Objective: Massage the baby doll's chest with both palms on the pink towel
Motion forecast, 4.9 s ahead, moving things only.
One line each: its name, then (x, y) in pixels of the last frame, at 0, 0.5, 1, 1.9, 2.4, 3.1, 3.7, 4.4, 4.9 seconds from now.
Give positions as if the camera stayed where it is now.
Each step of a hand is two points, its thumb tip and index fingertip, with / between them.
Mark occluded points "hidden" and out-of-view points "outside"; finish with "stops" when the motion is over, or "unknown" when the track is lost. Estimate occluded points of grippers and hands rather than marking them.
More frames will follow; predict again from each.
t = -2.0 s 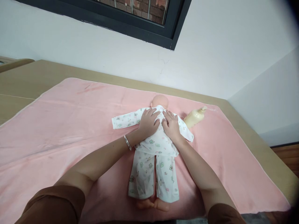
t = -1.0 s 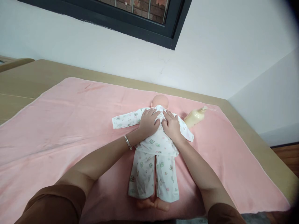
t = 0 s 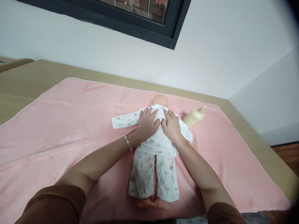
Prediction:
left hand: (157, 119)/(157, 110) (158, 119)/(157, 117) (158, 119)/(159, 111) (158, 119)/(159, 111) (157, 119)/(160, 114) (157, 119)/(158, 116) (159, 119)/(159, 110) stops

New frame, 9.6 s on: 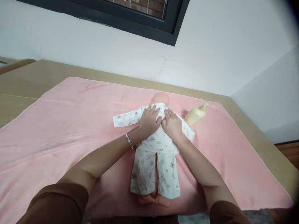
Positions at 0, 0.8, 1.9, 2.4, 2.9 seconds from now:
left hand: (159, 117)/(160, 109) (156, 115)/(158, 108) (165, 120)/(170, 110) (193, 104)/(202, 106) (192, 111)/(198, 115)
right hand: (164, 119)/(164, 110) (162, 118)/(161, 108) (168, 117)/(164, 111) (206, 108)/(201, 102) (200, 110)/(199, 107)

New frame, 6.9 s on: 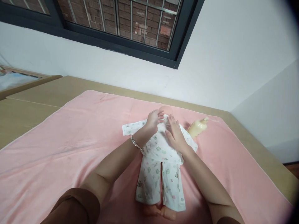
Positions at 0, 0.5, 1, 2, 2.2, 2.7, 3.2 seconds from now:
left hand: (161, 112)/(164, 112) (160, 116)/(162, 115) (158, 115)/(161, 115) (158, 116)/(161, 116) (157, 117)/(161, 117) (159, 123)/(163, 119) (164, 125)/(165, 118)
right hand: (166, 131)/(168, 116) (166, 126)/(165, 120) (164, 128)/(161, 122) (164, 129)/(168, 121) (163, 130)/(160, 123) (166, 127)/(165, 120) (167, 127)/(171, 119)

